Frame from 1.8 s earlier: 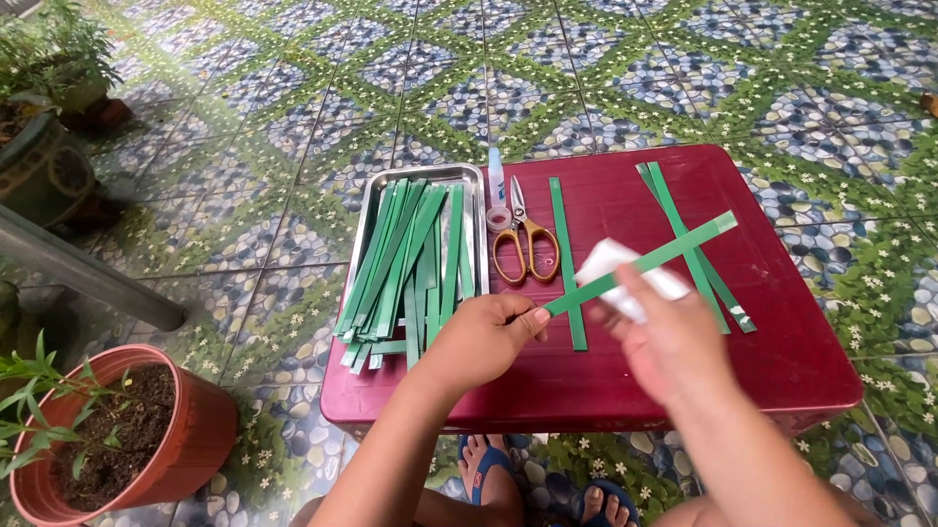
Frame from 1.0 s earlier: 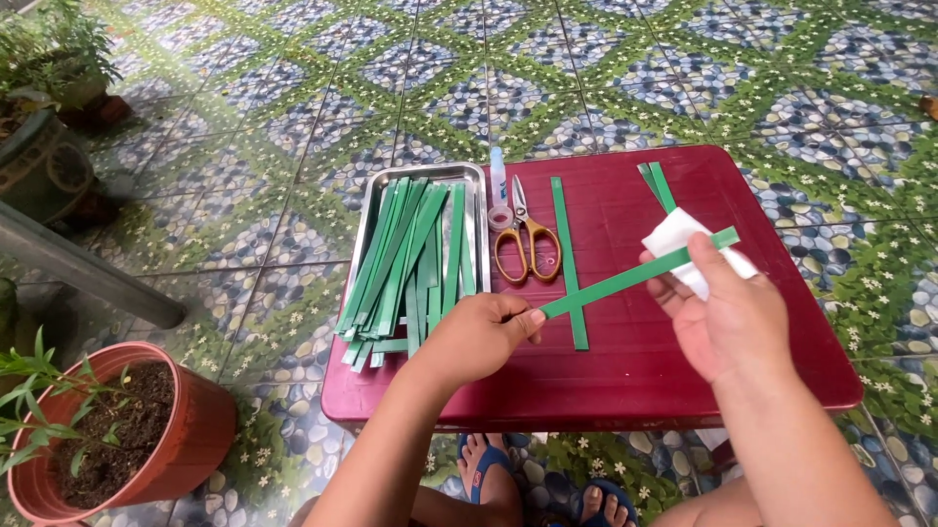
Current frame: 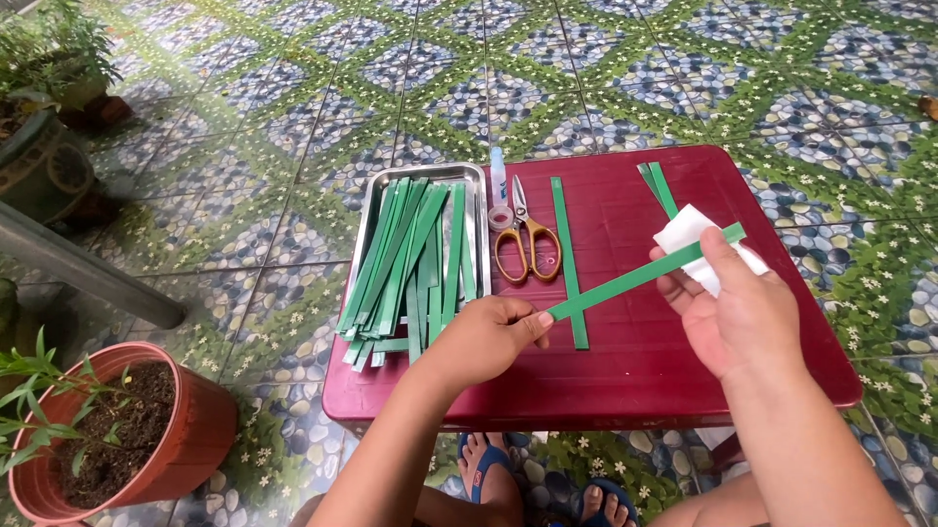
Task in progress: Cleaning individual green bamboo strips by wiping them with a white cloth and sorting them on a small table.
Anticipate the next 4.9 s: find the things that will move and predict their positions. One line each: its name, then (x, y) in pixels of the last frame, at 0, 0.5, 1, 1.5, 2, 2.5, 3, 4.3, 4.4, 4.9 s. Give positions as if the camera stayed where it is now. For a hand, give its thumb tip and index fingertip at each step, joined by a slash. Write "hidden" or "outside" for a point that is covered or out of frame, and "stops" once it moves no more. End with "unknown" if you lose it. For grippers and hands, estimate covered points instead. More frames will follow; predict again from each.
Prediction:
green bamboo strip: (624, 283) (635, 273) (616, 276) (521, 276) (532, 364) (620, 268) (648, 279) (645, 268) (649, 269) (663, 265)
folded white cloth: (706, 250) (617, 286) (622, 282) (610, 353) (567, 350) (598, 302) (696, 252) (723, 245) (697, 252) (605, 290)
left hand: (542, 318)/(544, 348) (549, 321)/(552, 327) (534, 278)/(522, 272) (406, 237)/(420, 244) (499, 248)/(510, 260) (531, 270)/(580, 301) (545, 322)/(551, 350) (533, 302)/(527, 337) (539, 304)/(533, 340) (552, 311)/(554, 340)
right hand: (706, 229)/(701, 238) (612, 270)/(620, 277) (615, 265)/(616, 276) (596, 353)/(573, 345) (563, 340)/(545, 341) (582, 292)/(583, 289) (698, 241)/(707, 248) (724, 228)/(723, 235) (696, 240)/(701, 245) (597, 278)/(609, 289)

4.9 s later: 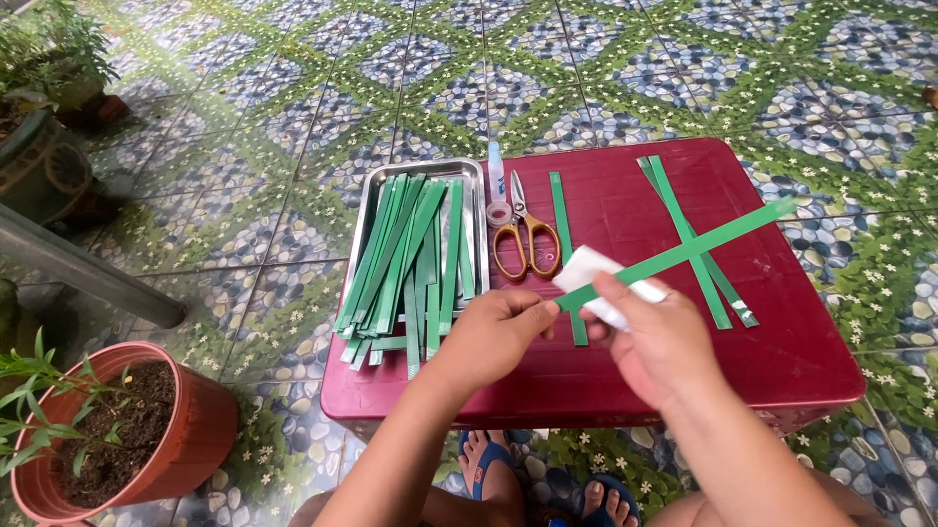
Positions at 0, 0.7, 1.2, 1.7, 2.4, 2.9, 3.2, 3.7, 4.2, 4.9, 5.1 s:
green bamboo strip: (663, 261) (666, 257) (636, 266) (636, 267) (676, 252) (622, 271) (616, 271) (687, 251) (632, 268) (661, 261) (623, 270)
folded white cloth: (604, 285) (619, 278) (703, 242) (688, 249) (592, 293) (690, 246) (714, 240) (583, 299) (713, 241) (642, 265) (708, 243)
left hand: (550, 308)/(552, 337) (553, 314)/(552, 341) (528, 303)/(506, 337) (528, 301)/(510, 336) (554, 311)/(557, 324) (508, 306)/(509, 334) (503, 301)/(500, 332) (556, 307)/(555, 335) (506, 307)/(511, 330) (532, 312)/(535, 335) (507, 302)/(498, 331)
right hand: (595, 274)/(608, 285) (608, 269)/(623, 279) (699, 235)/(708, 239) (688, 237)/(696, 243) (581, 279)/(592, 294) (691, 236)/(702, 247) (716, 226)/(722, 232) (574, 295)/(577, 289) (710, 226)/(723, 251) (637, 255)/(650, 271) (701, 234)/(714, 239)

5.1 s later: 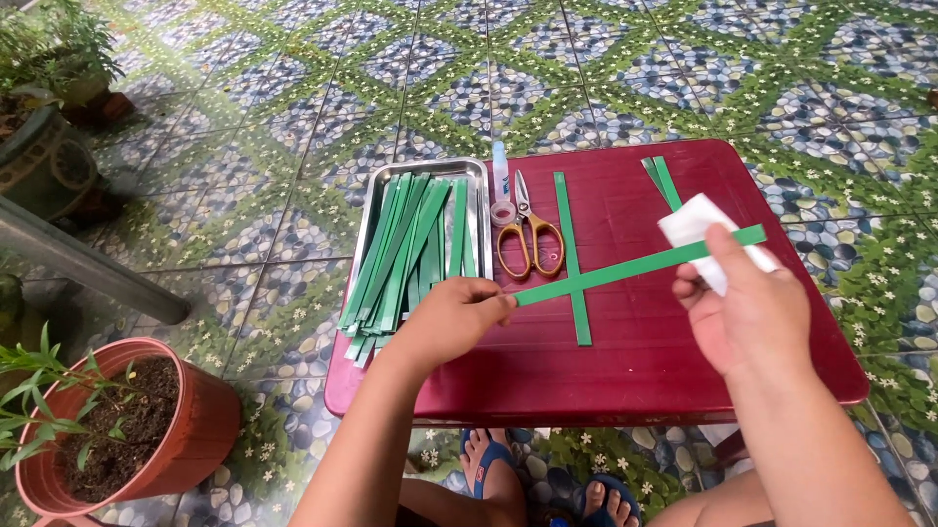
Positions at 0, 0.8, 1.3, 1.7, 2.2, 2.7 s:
green bamboo strip: (627, 269) (657, 263) (660, 258) (560, 176) (607, 295) (565, 276)
folded white cloth: (712, 243) (665, 257) (625, 273) (630, 331) stops
left hand: (511, 300)/(502, 329) (536, 299)/(529, 332) (531, 303)/(532, 325) (508, 278)/(526, 288) (590, 347)/(585, 329) (506, 265)/(499, 260)
right hand: (706, 234)/(719, 239) (664, 251)/(675, 255) (625, 257)/(639, 280) (628, 298)/(657, 274) (594, 300)/(583, 289) (643, 293)/(621, 265)

